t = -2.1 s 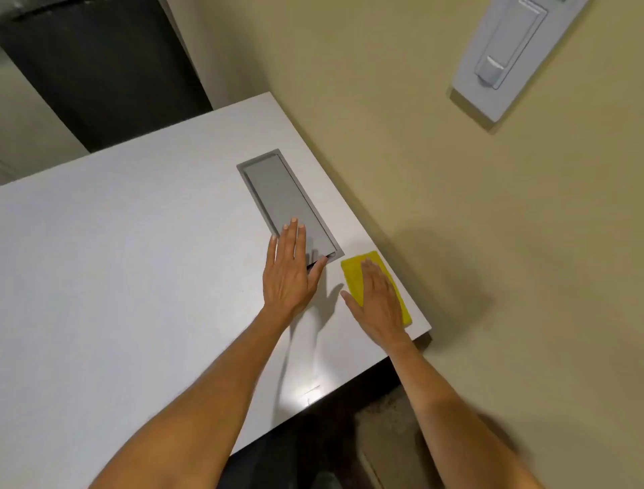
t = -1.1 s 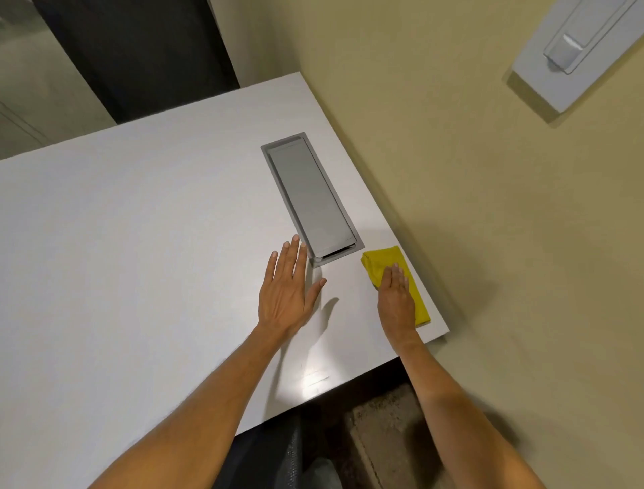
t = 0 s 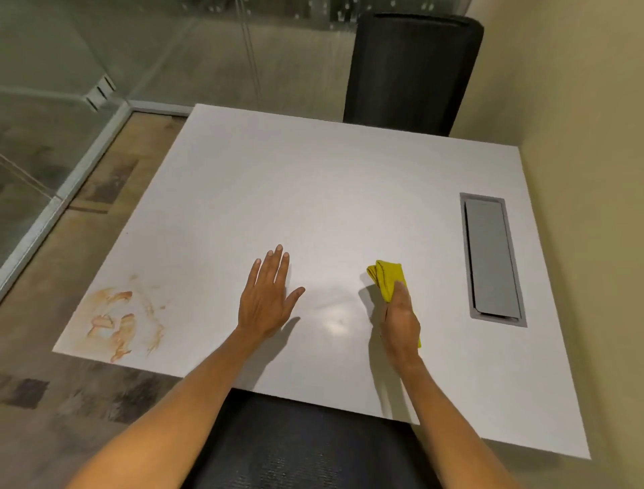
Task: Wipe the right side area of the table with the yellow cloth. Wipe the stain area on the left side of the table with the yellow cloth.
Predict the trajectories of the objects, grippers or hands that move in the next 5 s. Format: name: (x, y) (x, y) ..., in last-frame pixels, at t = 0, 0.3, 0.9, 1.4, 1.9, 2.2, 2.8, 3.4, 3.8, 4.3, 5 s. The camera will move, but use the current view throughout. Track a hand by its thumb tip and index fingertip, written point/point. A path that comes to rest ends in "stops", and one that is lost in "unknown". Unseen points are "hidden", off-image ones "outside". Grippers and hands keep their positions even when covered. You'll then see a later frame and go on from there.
yellow cloth: (395, 297) (304, 280) (178, 298) (173, 315) (144, 312) (141, 312) (145, 302) (116, 298) (83, 338) (108, 350) (168, 316)
left hand: (295, 287)/(278, 258) (212, 283)/(196, 257) (68, 313)/(51, 291) (33, 356)/(13, 342) (16, 383)/outside (15, 389)/outside (1, 397)/outside outside outside outside (4, 413)/outside
right hand: (381, 297)/(385, 277) (300, 279)/(305, 267) (172, 302)/(183, 286) (163, 325)/(170, 298) (122, 318)/(141, 296) (113, 317)/(142, 288) (132, 292)/(149, 275) (94, 300)/(105, 278) (73, 348)/(56, 328) (102, 362)/(80, 345) (165, 309)/(163, 286)

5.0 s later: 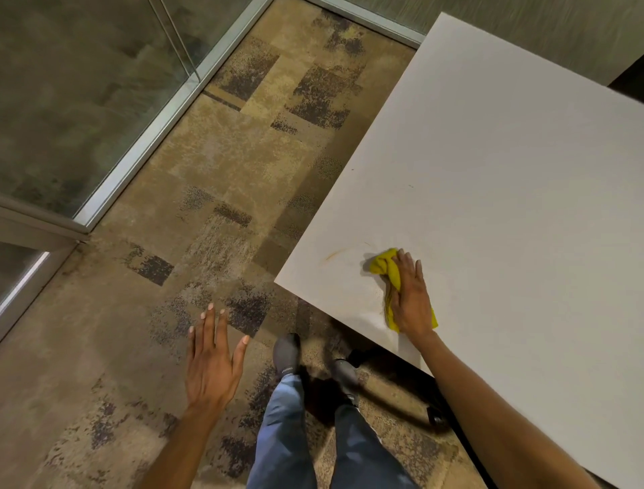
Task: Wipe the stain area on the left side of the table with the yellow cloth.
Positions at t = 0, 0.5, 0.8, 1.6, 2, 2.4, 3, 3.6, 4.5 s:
yellow cloth: (401, 289) (355, 242) (333, 280) (434, 267) (351, 247) (360, 313) (435, 305) (380, 239) (330, 284)
left hand: (243, 337)/(219, 314) (236, 339)/(212, 318) (246, 333)/(223, 313) (294, 300)/(269, 274) (301, 274)/(277, 248) (311, 264)/(286, 238) (297, 273)/(274, 247) (280, 280)/(257, 256) (279, 277)/(254, 253)
right hand: (398, 280)/(399, 253) (342, 238)/(340, 216) (325, 289)/(312, 264) (424, 261)/(423, 236) (343, 254)/(335, 227) (367, 329)/(343, 297) (431, 302)/(429, 273) (373, 238)/(371, 213) (321, 295)/(306, 268)

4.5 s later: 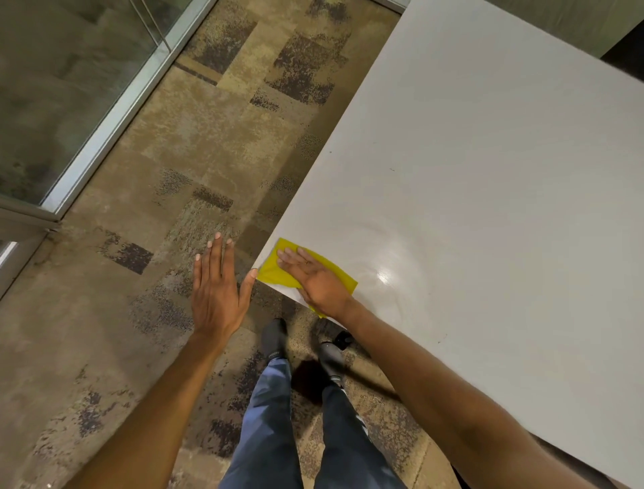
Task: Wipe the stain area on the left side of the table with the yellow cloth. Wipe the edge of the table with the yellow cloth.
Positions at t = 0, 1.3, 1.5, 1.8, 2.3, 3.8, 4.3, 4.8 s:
yellow cloth: (306, 275) (413, 335) (421, 330) (427, 308) (421, 265) (258, 190) (295, 171) (288, 197)
left hand: (250, 270)/(224, 244) (279, 278)/(253, 248) (282, 280)/(257, 249) (287, 280)/(262, 251) (284, 275)/(259, 249) (210, 286)/(183, 273) (195, 290)/(180, 281) (193, 290)/(178, 280)
right hand: (297, 286)/(280, 259) (410, 335)/(387, 319) (416, 329)/(394, 315) (420, 309)/(400, 296) (412, 266)/(395, 250) (258, 191)/(230, 176) (282, 169)/(291, 174) (275, 191)/(288, 194)

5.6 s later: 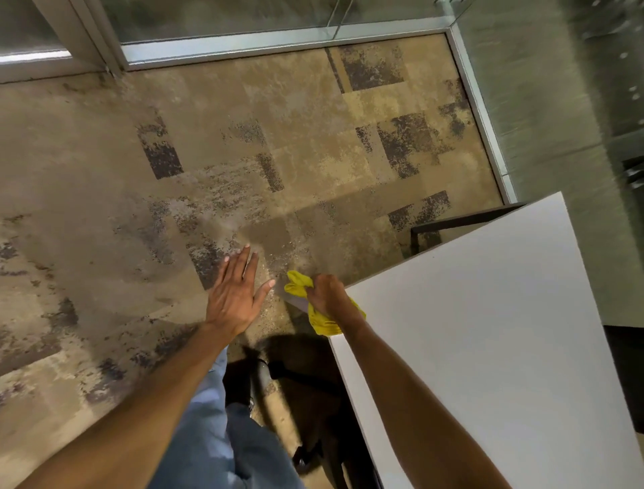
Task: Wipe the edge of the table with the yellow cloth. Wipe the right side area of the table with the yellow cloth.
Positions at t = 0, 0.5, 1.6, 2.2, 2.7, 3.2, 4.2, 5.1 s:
yellow cloth: (321, 303) (314, 316) (313, 324) (333, 345) (355, 404) (368, 454) (431, 478) outside
left hand: (270, 279)/(252, 255) (257, 277)/(240, 257) (223, 335)/(204, 313) (244, 338)/(223, 312) (267, 340)/(246, 308) (280, 346)/(258, 312) (380, 410)/(351, 344) outside/(622, 453)
right hand: (310, 285)/(315, 288) (303, 298)/(303, 297) (300, 327)/(304, 328) (318, 348)/(315, 343) (344, 415)/(339, 405) (355, 455)/(350, 445) (438, 462)/(437, 434) outside

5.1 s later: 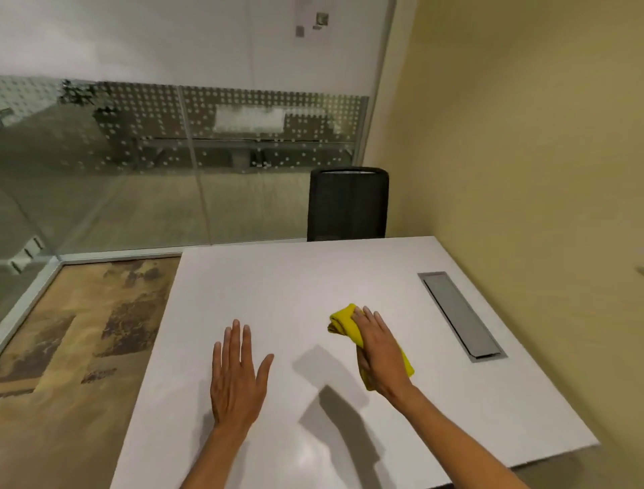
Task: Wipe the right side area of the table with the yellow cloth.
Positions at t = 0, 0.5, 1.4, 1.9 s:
yellow cloth: (368, 345) (516, 337) (545, 384) (545, 391)
left hand: (273, 354)/(251, 328) (392, 324)/(366, 301) (498, 331)/(474, 311) (519, 332)/(496, 311)
right hand: (368, 340)/(362, 311) (512, 336)/(505, 311) (543, 386)/(535, 364) (533, 385)/(532, 376)

